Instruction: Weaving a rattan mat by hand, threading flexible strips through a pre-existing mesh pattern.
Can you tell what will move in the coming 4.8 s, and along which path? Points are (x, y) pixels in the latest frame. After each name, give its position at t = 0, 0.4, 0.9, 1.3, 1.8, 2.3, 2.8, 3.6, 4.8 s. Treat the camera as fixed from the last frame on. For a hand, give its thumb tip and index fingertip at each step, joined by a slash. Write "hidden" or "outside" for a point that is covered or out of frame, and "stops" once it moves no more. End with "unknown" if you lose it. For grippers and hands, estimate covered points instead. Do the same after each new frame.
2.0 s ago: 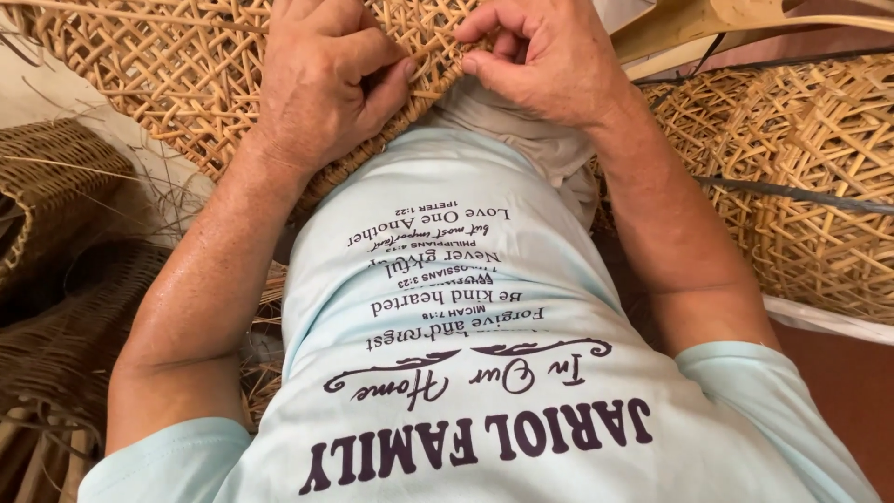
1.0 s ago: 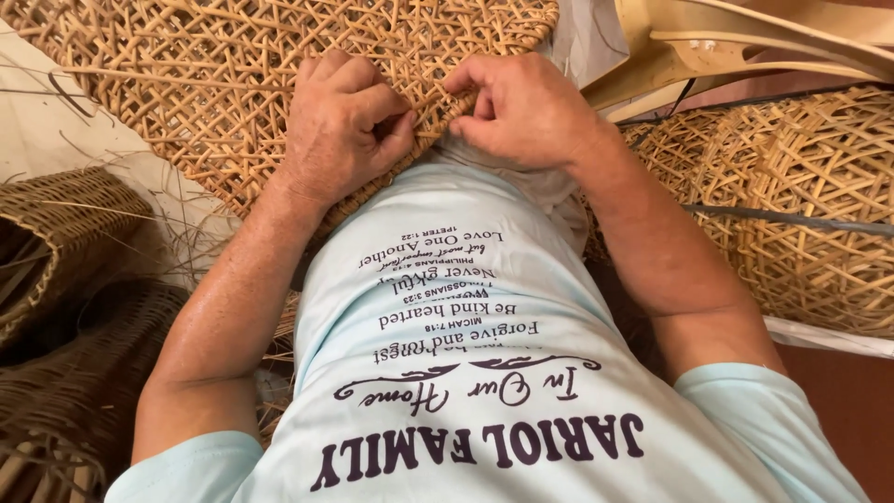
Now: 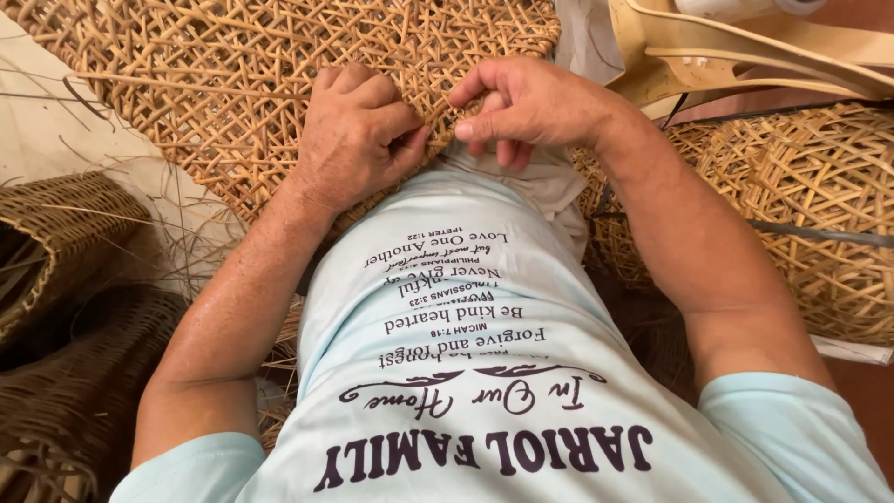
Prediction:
woven rattan mat: (279, 77) (277, 80) (276, 75) (279, 74) (273, 70) (270, 65) (270, 65) (272, 75) (239, 70)
long thin rattan strip: (244, 92) (242, 94) (241, 95) (243, 101) (237, 96) (236, 93) (236, 86) (229, 86) (196, 109)
left hand: (422, 130)/(413, 127) (424, 131)/(415, 125) (419, 128)/(415, 125) (422, 132)/(413, 126) (422, 134)/(414, 130) (397, 114)/(394, 109) (405, 119)/(402, 111) (416, 90)/(408, 91) (388, 82)/(381, 85)
right hand: (465, 136)/(456, 109) (472, 126)/(453, 108) (493, 110)/(487, 103) (474, 130)/(465, 92) (470, 130)/(459, 111) (458, 95)/(433, 84) (450, 102)/(438, 89) (477, 94)/(470, 87) (428, 187)/(408, 113)

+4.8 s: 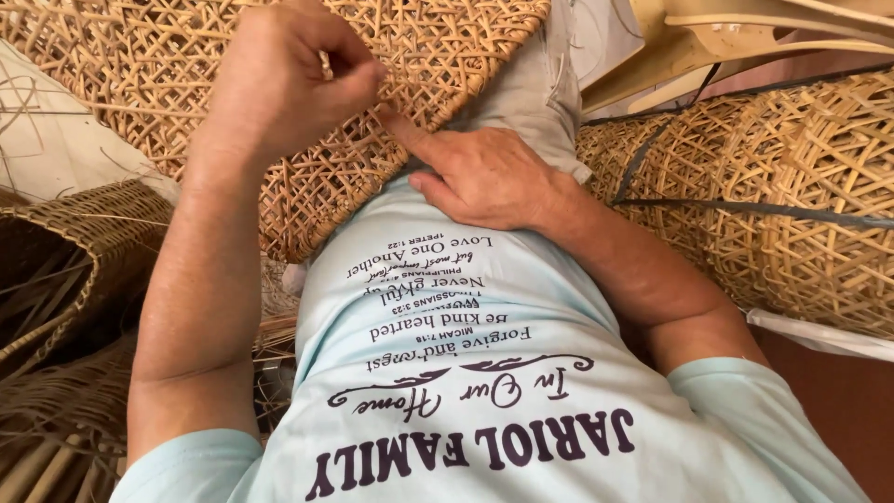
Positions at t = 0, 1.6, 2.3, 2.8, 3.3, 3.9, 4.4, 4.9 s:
woven rattan mat: (217, 70) (340, 88) (271, 73) (278, 77) (268, 76) (267, 76) (268, 74) (269, 69)
long thin rattan strip: (175, 113) (146, 112) (219, 122) (220, 123) (226, 102) (226, 100) (226, 104) (234, 103)
left hand: (369, 70)/(362, 74) (435, 76)/(416, 54) (400, 96)/(394, 98) (400, 110)/(393, 112) (395, 113)/(391, 111) (394, 117)/(388, 115) (398, 118)/(381, 126) (403, 124)/(386, 131)
right hand: (419, 176)/(393, 101) (420, 183)/(393, 110) (422, 182)/(425, 156) (421, 182)/(420, 157) (451, 131)/(434, 106) (456, 116)/(438, 91) (454, 119)/(445, 95) (455, 145)/(444, 100)

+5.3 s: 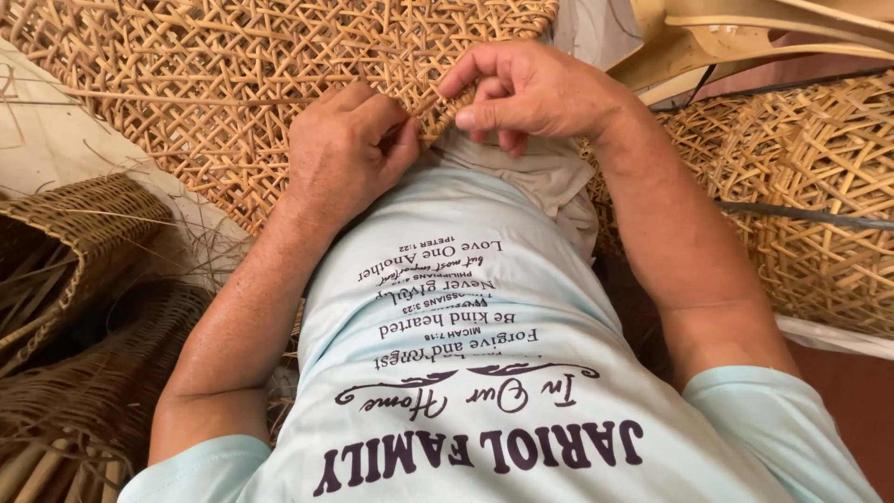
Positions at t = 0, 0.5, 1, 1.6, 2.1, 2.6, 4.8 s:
woven rattan mat: (272, 73) (265, 69) (265, 69) (262, 74) (259, 46) (270, 53) (301, 140)
long thin rattan strip: (237, 102) (221, 98) (225, 93) (224, 95) (225, 106) (210, 104) hidden
left hand: (408, 121)/(396, 126) (369, 110)/(358, 121) (391, 116)/(380, 121) (393, 109)/(386, 114) (389, 112)/(388, 114) (372, 89)/(367, 99) unknown
right hand: (465, 119)/(450, 97) (449, 91)/(428, 86) (433, 92)/(431, 100) (437, 90)/(429, 74) (462, 43)/(452, 47) (467, 48)/(459, 49) (449, 82)/(437, 79)

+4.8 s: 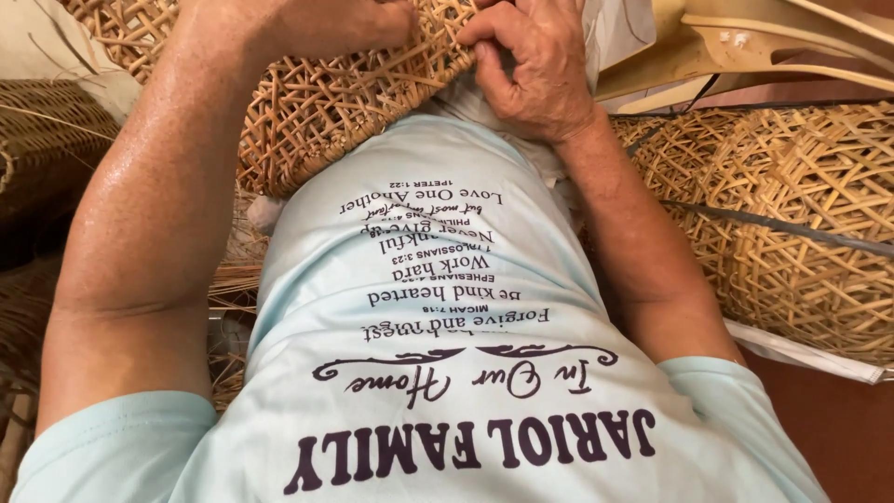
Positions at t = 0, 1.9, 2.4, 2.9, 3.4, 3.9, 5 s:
woven rattan mat: (300, 77) (334, 41) (333, 39) (330, 62) (324, 81) (328, 63) (254, 41)
long thin rattan strip: hidden hidden hidden (143, 7) (158, 7) (151, 7) (235, 15)

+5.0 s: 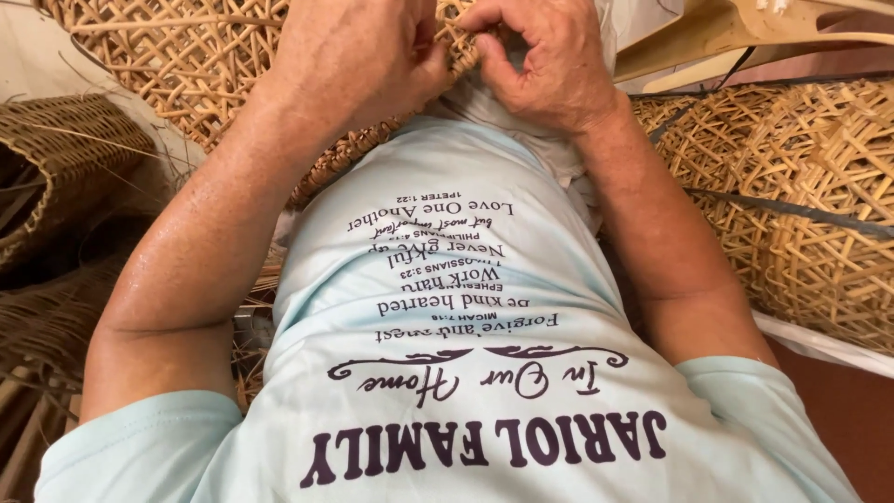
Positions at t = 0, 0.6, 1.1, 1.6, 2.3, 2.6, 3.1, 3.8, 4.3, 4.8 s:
woven rattan mat: (244, 49) (206, 48) (209, 45) (222, 46) (208, 44) (208, 44) (208, 44) (239, 23) (248, 14) (248, 14)
long thin rattan strip: (230, 22) (192, 29) (195, 34) (206, 30) (195, 25) (193, 27) (218, 24) (223, 29) (214, 28) (223, 33)
left hand: (435, 47)/(414, 53) (409, 33)/(396, 31) (397, 55)/(395, 48) (400, 50)/(393, 56) (415, 29)/(399, 39) (413, 30)/(407, 30) (422, 40)/(405, 46) (444, 55)/(426, 55) (410, 56)/(395, 62) (408, 49)/(394, 59)
right hand: (482, 48)/(469, 27) (484, 48)/(469, 28) (483, 48)/(468, 29) (487, 44)/(469, 35) (472, 31)/(456, 4) (495, 16)/(462, 4) (488, 38)/(457, 24) (484, 29)/(449, 29) (489, 47)/(453, 22) (468, 50)/(442, 31)

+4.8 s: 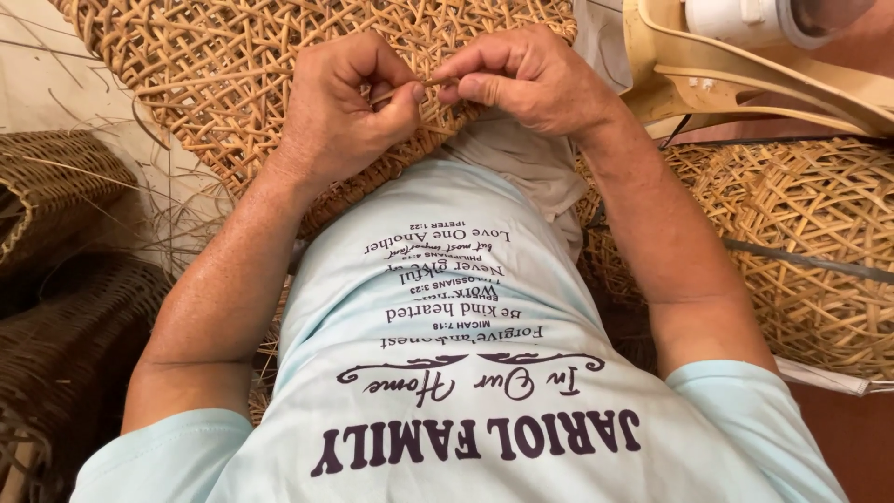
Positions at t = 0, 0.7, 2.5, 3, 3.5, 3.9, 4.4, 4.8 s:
woven rattan mat: (279, 59) (279, 59) (359, 81) (359, 67) (349, 68) (277, 36) (288, 52) (287, 54)
long thin rattan strip: (251, 74) (256, 73) hidden hidden (325, 72) (223, 72) (251, 70) (252, 72)
right hand: (463, 95)/(440, 79) (453, 94)/(438, 85) (505, 71)/(489, 68) (515, 31)/(505, 37) (503, 32)/(496, 26) (503, 37)/(495, 19) (500, 67)/(485, 54) (501, 69)/(486, 58)

